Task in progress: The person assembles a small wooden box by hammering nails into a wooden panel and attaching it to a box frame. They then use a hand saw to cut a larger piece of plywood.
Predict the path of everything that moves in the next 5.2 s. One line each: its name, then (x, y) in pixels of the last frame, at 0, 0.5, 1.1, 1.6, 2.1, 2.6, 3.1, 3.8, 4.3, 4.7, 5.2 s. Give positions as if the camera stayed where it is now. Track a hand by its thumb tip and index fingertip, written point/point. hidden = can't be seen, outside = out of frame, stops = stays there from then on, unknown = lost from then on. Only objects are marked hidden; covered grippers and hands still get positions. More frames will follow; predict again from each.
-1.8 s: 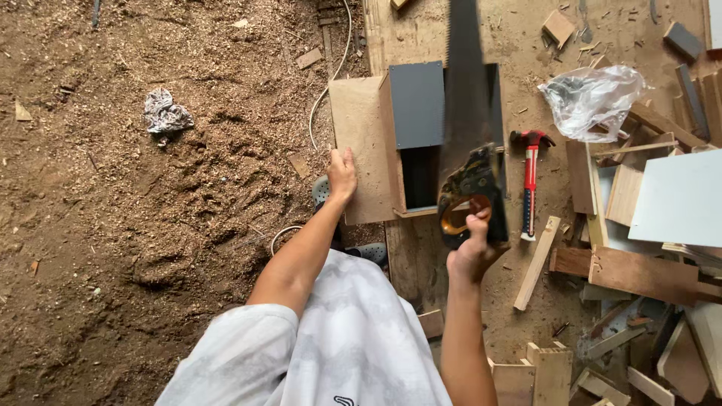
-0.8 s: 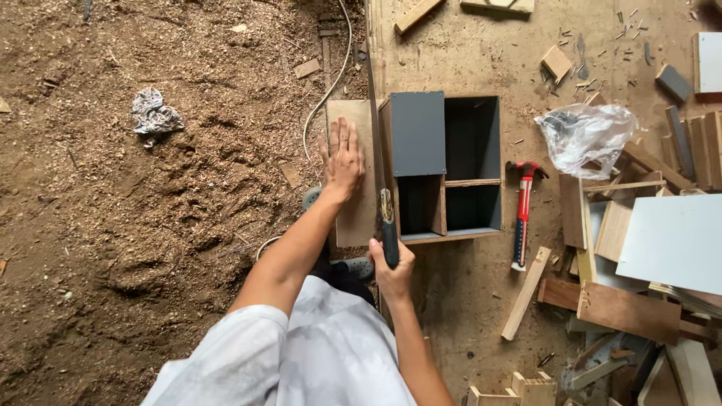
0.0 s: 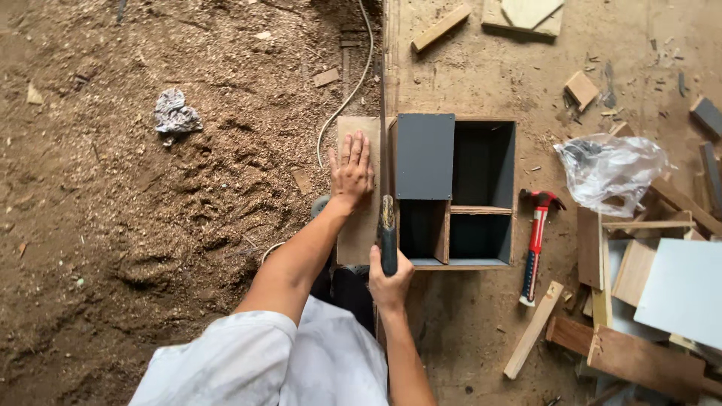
hand saw: (386, 169) (386, 183) (385, 186) (388, 171) (393, 165) (392, 153) (391, 148) (397, 212) (390, 173) (395, 170) (392, 188)
left hand: (368, 167)/(366, 138) (372, 166)/(370, 137) (373, 164)/(371, 136) (372, 163)/(370, 134) (372, 160)/(372, 132) (374, 161)/(372, 132) (373, 161)/(372, 131) (374, 162)/(375, 132) (370, 158)/(365, 129) (345, 183)/(341, 173) (359, 191)/(343, 174)
right hand: (376, 246)/(381, 265) (377, 261)/(378, 274) (375, 266)/(378, 279) (378, 246)/(382, 259) (386, 238)/(390, 257) (387, 228)/(392, 247) (385, 218)/(388, 237) (387, 286)/(389, 299) (379, 237)/(383, 251) (381, 244)/(383, 251) (377, 256)/(387, 253)

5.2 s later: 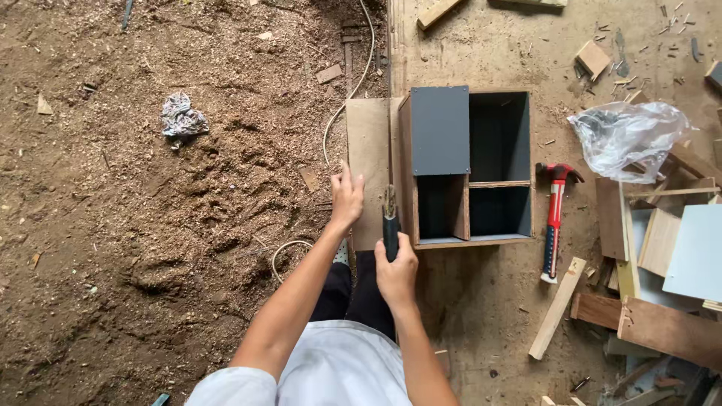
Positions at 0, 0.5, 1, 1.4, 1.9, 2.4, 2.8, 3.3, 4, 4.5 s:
hand saw: (390, 169) (374, 157) (368, 156) (365, 163) (364, 155) (391, 157) (388, 160) (387, 156) (387, 186) (386, 168)
wooden box with gray compartments: (467, 167) (467, 167) (462, 168) (508, 125) (503, 119) stops
left hand: (359, 177)/(342, 162) (332, 177)/(359, 173) (361, 189)/(349, 174) (364, 195)/(349, 176) (340, 187)/(346, 182) (354, 158)/(339, 136) (356, 153)/(347, 131) (355, 152)/(345, 130) (367, 155)/(357, 125) (368, 151)/(360, 118)
right hand: (380, 239)/(389, 235) (339, 249)/(363, 229) (398, 240)/(413, 222) (435, 195)/(455, 175) (351, 263)/(348, 233) (394, 229)/(393, 235) (383, 231)/(381, 239) (387, 226)/(391, 244) (385, 266)/(405, 245) (393, 248)/(411, 235)

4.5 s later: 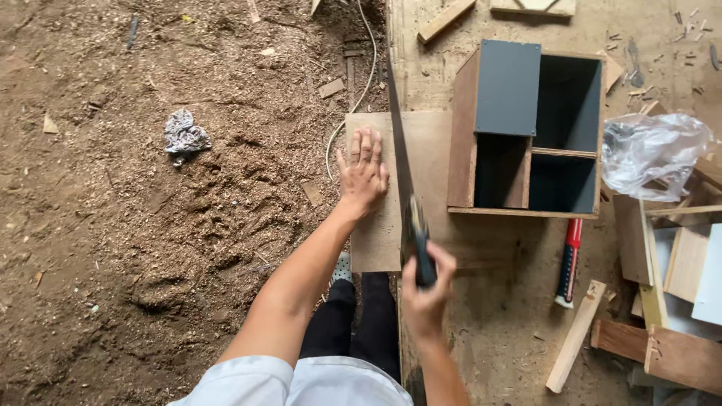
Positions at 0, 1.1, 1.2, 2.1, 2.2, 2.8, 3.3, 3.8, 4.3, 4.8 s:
hand saw: (406, 180) (410, 219) (410, 191) (408, 217) (410, 193) (410, 163) (409, 159) (412, 165) (410, 158) (411, 165)
right hand: (411, 261)/(431, 247) (414, 296)/(435, 285) (416, 273)/(437, 262) (408, 296)/(427, 289) (412, 271)/(432, 263) (407, 236)/(424, 224) (408, 235)/(425, 226) (412, 239)/(430, 228) (408, 234)/(425, 223) (411, 239)/(428, 230)

